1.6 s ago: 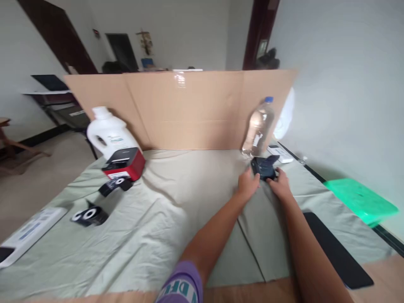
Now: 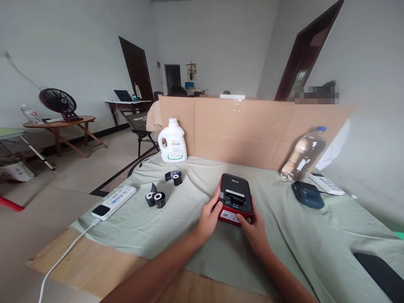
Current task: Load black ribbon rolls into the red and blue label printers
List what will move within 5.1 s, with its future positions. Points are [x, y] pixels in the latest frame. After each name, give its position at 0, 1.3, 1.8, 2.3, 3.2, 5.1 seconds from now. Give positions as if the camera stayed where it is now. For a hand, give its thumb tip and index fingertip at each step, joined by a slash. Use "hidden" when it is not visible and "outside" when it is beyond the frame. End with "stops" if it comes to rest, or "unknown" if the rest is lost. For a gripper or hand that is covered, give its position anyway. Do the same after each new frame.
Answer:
red and black label printer: [235, 199] [233, 201] [233, 202] [232, 205] [230, 197] [230, 192]
black ribbon roll: [177, 178] [177, 178] [177, 178] [177, 178] hidden [182, 164]
black ribbon roll: hidden hidden hidden hidden [173, 176] [174, 185]
left hand: [220, 200]/[221, 188] [216, 199]/[220, 201] [218, 201]/[221, 198] [218, 201]/[222, 198] [220, 201]/[222, 196] [220, 202]/[223, 200]
right hand: [237, 211]/[250, 193] [235, 215]/[249, 195] [245, 190]/[239, 188] [233, 197]/[230, 197] [173, 179]/[176, 174] [177, 162]/[177, 163]

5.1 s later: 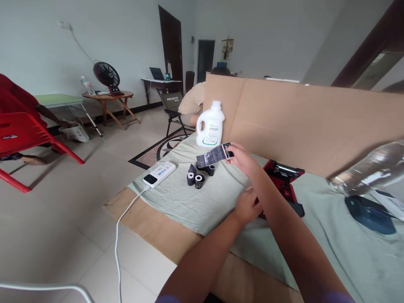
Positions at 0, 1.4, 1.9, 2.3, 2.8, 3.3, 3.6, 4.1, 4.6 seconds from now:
red and black label printer: [283, 192] [303, 208] [303, 208] [303, 208] [303, 208] [298, 203] [301, 205] [297, 203] [302, 204]
black ribbon roll: [226, 151] [274, 190] [267, 197] [270, 197] [273, 190] hidden hidden hidden hidden
left hand: [266, 199]/[269, 197] [275, 208]/[271, 193] [275, 200]/[266, 190] [275, 201]/[262, 187] [288, 220]/[273, 196] [284, 220]/[284, 215] [280, 218]/[281, 219] [291, 216]/[286, 216] [289, 216]/[286, 215]
right hand: [226, 149]/[223, 149] [279, 190]/[280, 190] [284, 202]/[278, 203] [284, 205]/[278, 203] [281, 193]/[272, 187] [303, 171]/[300, 172] [303, 179]/[296, 180] [300, 191]/[294, 182] [297, 195]/[295, 183]

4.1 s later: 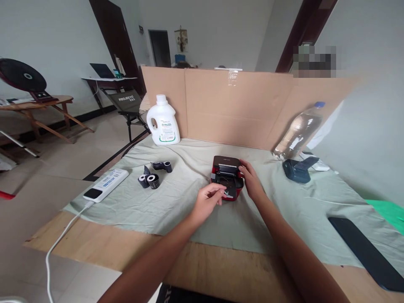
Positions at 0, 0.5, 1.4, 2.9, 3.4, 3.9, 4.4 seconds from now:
left hand: [226, 189]/[226, 190] [225, 190]/[225, 189] [215, 190]/[222, 180] [217, 189]/[218, 172] [216, 190]/[218, 172] [218, 191]/[216, 173] [218, 191]/[212, 168]
right hand: [240, 166]/[238, 160] [239, 170]/[239, 160] [239, 173]/[239, 162] [239, 175]/[237, 163] [244, 171]/[238, 163] [239, 174]/[238, 164] [243, 179]/[239, 170]

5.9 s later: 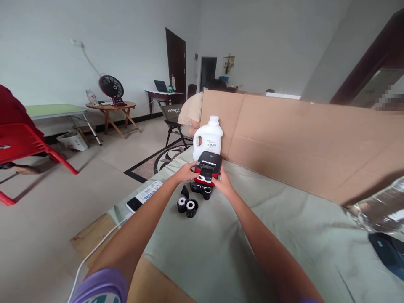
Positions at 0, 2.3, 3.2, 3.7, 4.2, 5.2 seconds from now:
dark blue label printer: [389, 253] [287, 241] [289, 248] [287, 246] [286, 254] [283, 255]
left hand: [201, 176]/[204, 166] [188, 239]/[186, 218] [184, 250]/[184, 230] [269, 248]/[267, 229] [269, 245]/[273, 235] [267, 239]/[267, 241]
right hand: [208, 175]/[213, 164] [284, 261]/[309, 249] outside/[319, 285] [283, 261]/[307, 242] [277, 267]/[302, 251] [279, 271]/[301, 246]

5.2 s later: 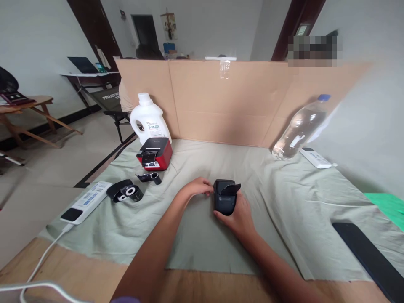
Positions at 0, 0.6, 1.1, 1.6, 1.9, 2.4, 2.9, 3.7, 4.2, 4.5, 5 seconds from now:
black ribbon roll: [134, 194] [134, 194] [134, 194] [134, 194] [134, 194] [134, 194] [134, 194] [134, 194] [134, 193] [138, 189] [212, 183]
black ribbon roll: hidden hidden hidden hidden [226, 189] [229, 188] [209, 187] [119, 206] [119, 207] [118, 208] [117, 210]
left hand: [212, 191]/[213, 193] [213, 192]/[213, 196] [214, 193]/[213, 195] [220, 190]/[223, 178] [222, 170]/[218, 178] [224, 192]/[228, 186] [211, 193]/[210, 188] [124, 212]/[122, 203] [131, 199]/[130, 188] [143, 193]/[136, 188] [208, 197]/[206, 186]

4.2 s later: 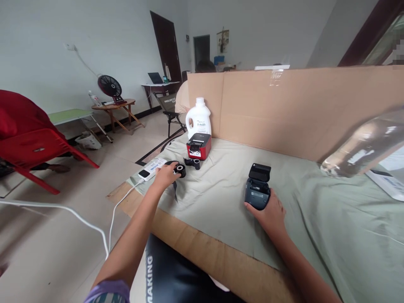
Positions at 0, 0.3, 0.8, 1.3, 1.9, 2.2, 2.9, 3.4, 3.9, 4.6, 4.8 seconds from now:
black ribbon roll: [181, 171] [186, 167] [247, 174] [254, 177] [262, 183] [256, 184] [257, 181] [259, 185] [259, 187] hidden hidden
left hand: [179, 173]/[179, 166] [190, 170]/[185, 166] [243, 183]/[241, 176] [243, 190]/[242, 195] [265, 210]/[257, 220] [263, 206]/[257, 217] [262, 208]/[257, 219] [262, 208]/[256, 219] [266, 213]/[264, 230] [264, 223]/[264, 242] [265, 223]/[263, 241]
right hand: [248, 201]/[268, 187] [248, 201]/[268, 187] [246, 181]/[242, 175] [254, 178]/[255, 174] [262, 186]/[255, 180] [262, 183]/[255, 180] [262, 183]/[252, 177] [259, 185]/[256, 182] [268, 174]/[267, 167] [263, 187]/[260, 181] [261, 187]/[259, 180]

